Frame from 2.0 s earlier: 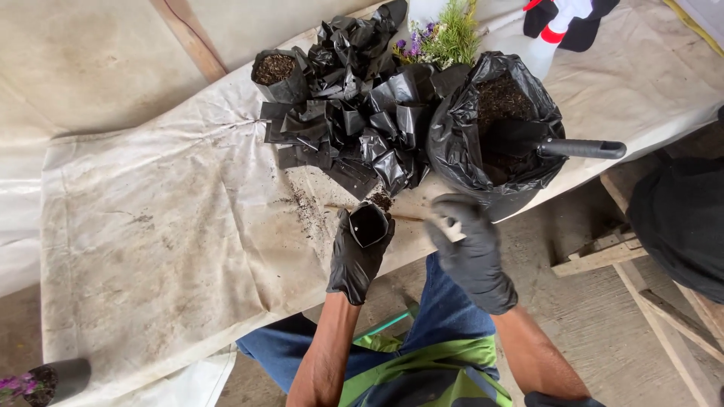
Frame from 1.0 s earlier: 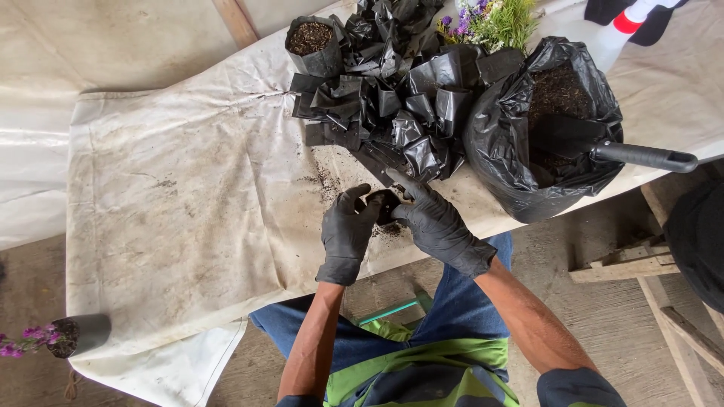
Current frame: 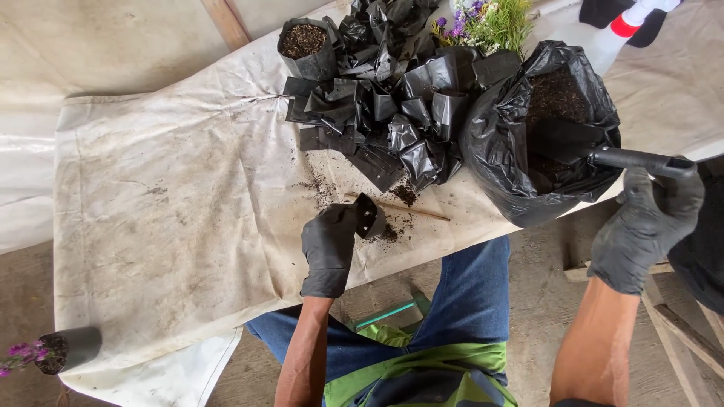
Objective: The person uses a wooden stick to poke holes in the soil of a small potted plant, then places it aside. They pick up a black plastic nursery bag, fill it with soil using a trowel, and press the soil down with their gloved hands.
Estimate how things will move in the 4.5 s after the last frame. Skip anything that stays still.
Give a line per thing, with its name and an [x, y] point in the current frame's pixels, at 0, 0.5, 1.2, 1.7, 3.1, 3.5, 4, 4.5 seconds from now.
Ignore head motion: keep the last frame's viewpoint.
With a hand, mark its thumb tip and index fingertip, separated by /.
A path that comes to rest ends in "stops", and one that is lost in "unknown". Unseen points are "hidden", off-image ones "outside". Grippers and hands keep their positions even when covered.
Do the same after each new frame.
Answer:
black garden trowel: [600, 154] [596, 151] [636, 172] [541, 223] [382, 218] [375, 212] [416, 208] [490, 187]
left hand: [350, 209]/[354, 215] [341, 216]/[347, 226] [346, 216]/[351, 230] [352, 210]/[348, 227] [349, 210]/[348, 217] [353, 210]/[355, 223] [343, 209]/[342, 219] [375, 241]/[342, 194]
right hand: [635, 167]/[670, 167] [583, 152]/[599, 145] [655, 174]/[662, 167] [600, 238]/[565, 214] [374, 215]/[378, 212] [377, 205]/[376, 204] [427, 199]/[429, 205] unknown

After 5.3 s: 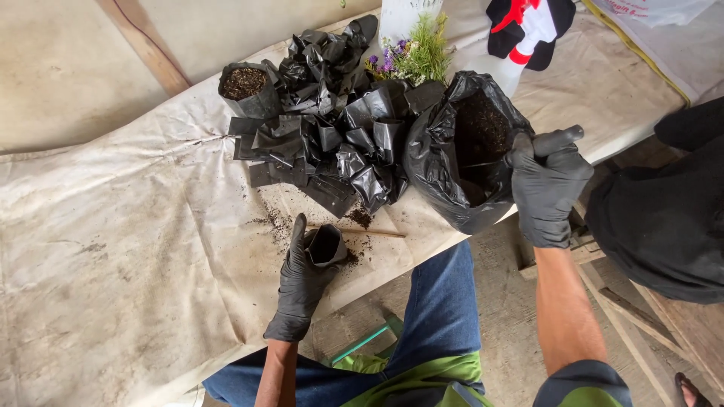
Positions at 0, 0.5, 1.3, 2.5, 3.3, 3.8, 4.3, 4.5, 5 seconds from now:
black garden trowel: [515, 162] [511, 135] [512, 167] [470, 221] [381, 245] [347, 234] [330, 235] [327, 236] [320, 233]
left hand: [342, 264]/[302, 218] [338, 265]/[302, 219] [336, 261]/[300, 217] [343, 261]/[298, 218] [348, 267]/[300, 212] [343, 262]/[303, 211] [336, 249]/[308, 220] [343, 260]/[305, 216] [343, 261]/[306, 215]
right hand: [528, 136]/[518, 161] [529, 128]/[520, 140] [518, 166]/[525, 169] [538, 247]/[501, 221] [385, 241]/[391, 241] [341, 227]/[351, 230] [325, 226]/[343, 240] [329, 226]/[350, 236] [324, 223]/[343, 235]

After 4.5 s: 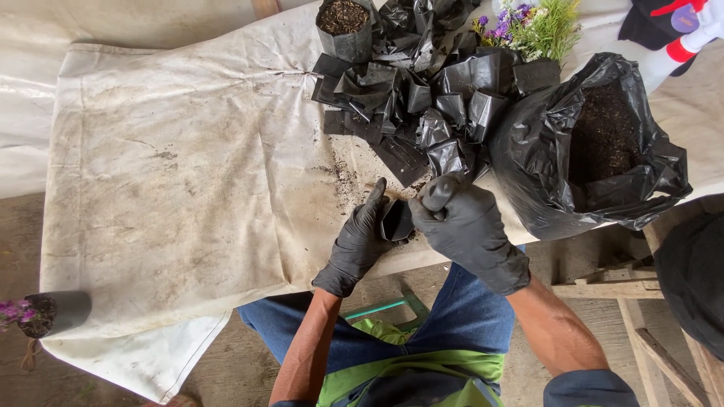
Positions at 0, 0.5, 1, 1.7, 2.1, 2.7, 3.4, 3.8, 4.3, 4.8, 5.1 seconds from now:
left hand: [406, 233]/[382, 179] [405, 234]/[381, 178] [412, 246]/[400, 196] [410, 236]/[393, 208] [401, 238]/[378, 182] [401, 237]/[382, 176] [396, 238]/[387, 174] [400, 238]/[388, 177] [422, 260]/[365, 178] [411, 242]/[374, 185] [403, 240]/[374, 184]
right hand: [419, 198]/[444, 215] [414, 193]/[436, 212] [412, 203]/[426, 193] [418, 212]/[428, 208] [417, 211]/[420, 209] [419, 218]/[427, 202] [430, 204]/[423, 203] [420, 217]/[429, 192] [408, 210]/[419, 195] [416, 209]/[430, 200] [414, 210]/[428, 204]

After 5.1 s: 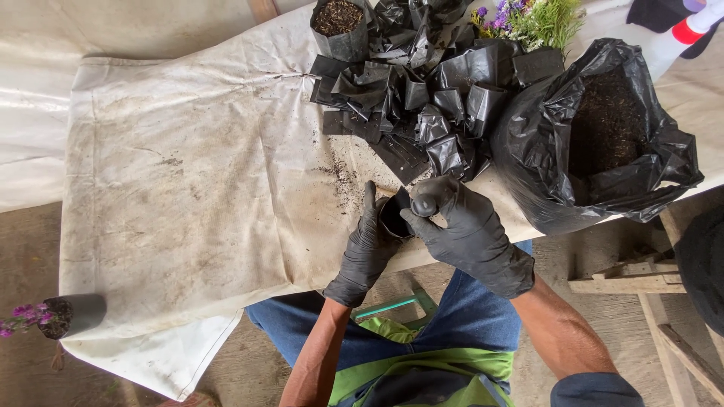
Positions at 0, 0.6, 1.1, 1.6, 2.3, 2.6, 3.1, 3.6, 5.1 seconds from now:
black garden trowel: [409, 208] [411, 209] [411, 212] outside [711, 167] [662, 166] [668, 173] [691, 181] [464, 220]
right hand: [407, 209]/[420, 203] [408, 204]/[417, 204] [408, 211]/[424, 213] outside [718, 150]/[707, 174] [669, 157]/[668, 172] [682, 168]/[686, 182] [712, 174]/outside [456, 215]/[469, 210]

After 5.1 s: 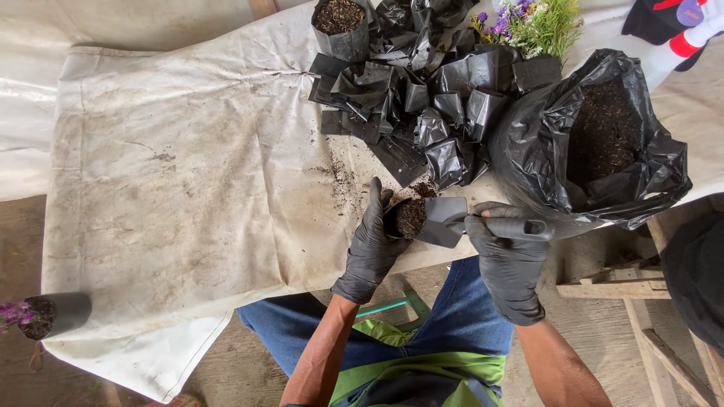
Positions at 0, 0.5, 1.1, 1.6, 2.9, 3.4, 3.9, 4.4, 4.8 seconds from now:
black garden trowel: [464, 224] [431, 220] [430, 210] [421, 211] [417, 213] [415, 214] [418, 223] [476, 215] [717, 179]
right hand: [455, 218]/[469, 214] [424, 208]/[438, 210] [423, 203]/[439, 197] [416, 207]/[425, 197] [416, 206]/[423, 207] [411, 213]/[421, 219] [418, 226]/[424, 223] [489, 234]/[509, 220] outside

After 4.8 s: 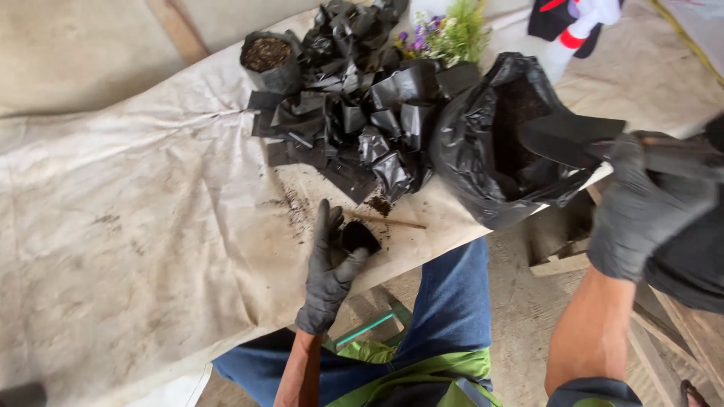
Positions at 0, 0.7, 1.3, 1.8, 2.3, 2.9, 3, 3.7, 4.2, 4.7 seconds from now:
small black plastic nursery bag: [358, 240] [359, 241] [359, 229] stops
black garden trowel: [609, 148] [589, 161] [558, 160] [589, 168] [503, 217] [418, 228] [411, 227] [382, 218] [365, 222] [369, 217]
left hand: [364, 251]/[327, 205] [344, 227]/[365, 217] [358, 212]/[357, 202] [350, 216]/[335, 183] [334, 244]/[324, 211] [342, 238]/[329, 207] [343, 238]/[328, 205] [370, 246]/[339, 187] stops
right hand: [626, 138]/[625, 152] [596, 148]/[602, 160] [558, 153]/[570, 162] [599, 160]/[617, 183] [526, 203]/[548, 200] [413, 222]/[425, 218] [399, 220]/[412, 215] [374, 211]/[381, 203] [359, 213]/[369, 212] [372, 217]/[374, 211]

